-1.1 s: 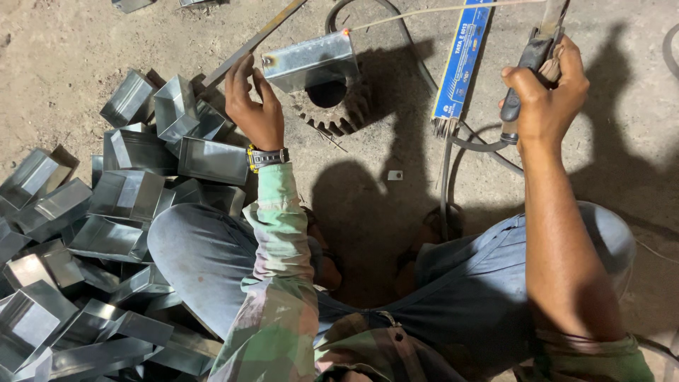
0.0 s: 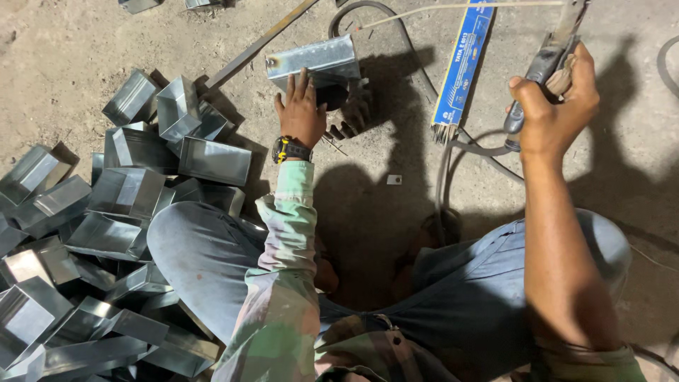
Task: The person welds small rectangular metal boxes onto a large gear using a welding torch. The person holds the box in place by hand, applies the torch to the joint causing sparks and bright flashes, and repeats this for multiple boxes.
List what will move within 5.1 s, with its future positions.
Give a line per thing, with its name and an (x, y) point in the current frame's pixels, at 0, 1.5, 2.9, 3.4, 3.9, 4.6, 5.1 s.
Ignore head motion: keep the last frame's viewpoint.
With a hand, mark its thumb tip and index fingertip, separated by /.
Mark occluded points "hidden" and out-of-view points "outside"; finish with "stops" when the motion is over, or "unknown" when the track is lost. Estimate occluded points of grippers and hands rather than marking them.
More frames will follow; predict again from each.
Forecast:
welding electrode holder with rod: (543, 67) (559, 67) (553, 66) (552, 63) (551, 64) (548, 59) (566, 57)
left hand: (322, 106)/(310, 75) (287, 77)/(278, 52) (297, 56)/(299, 61) (256, 90)/(255, 94) (249, 96)/(246, 95) (256, 96)/(251, 98) (288, 66)/(283, 65)
right hand: (522, 82)/(553, 42) (540, 76)/(565, 39) (537, 84)/(579, 54) (534, 83)/(578, 53) (535, 85)/(577, 57) (525, 82)/(569, 60) (548, 74)/(591, 51)

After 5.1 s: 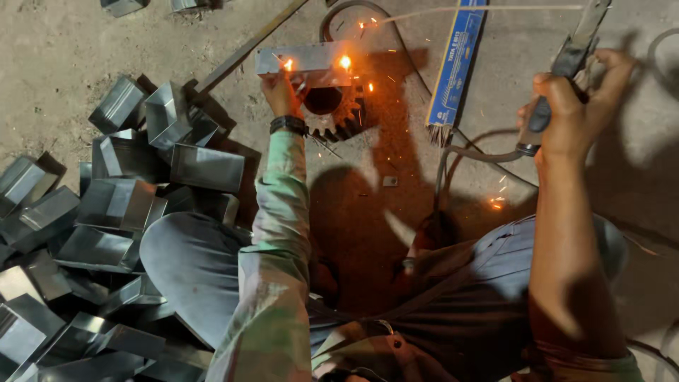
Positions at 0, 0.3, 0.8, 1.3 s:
small rectangular metal box: (303, 64) (299, 46) (317, 79) (312, 78)
welding electrode holder with rod: (564, 68) (564, 67) (557, 71) (547, 75)
left hand: (282, 69)/(277, 68) (288, 41)/(285, 37) (311, 62)/(311, 57) (227, 86)/(224, 80)
right hand: (547, 84)/(588, 63) (547, 86)/(587, 64) (539, 91)/(581, 62) (531, 94)/(571, 68)

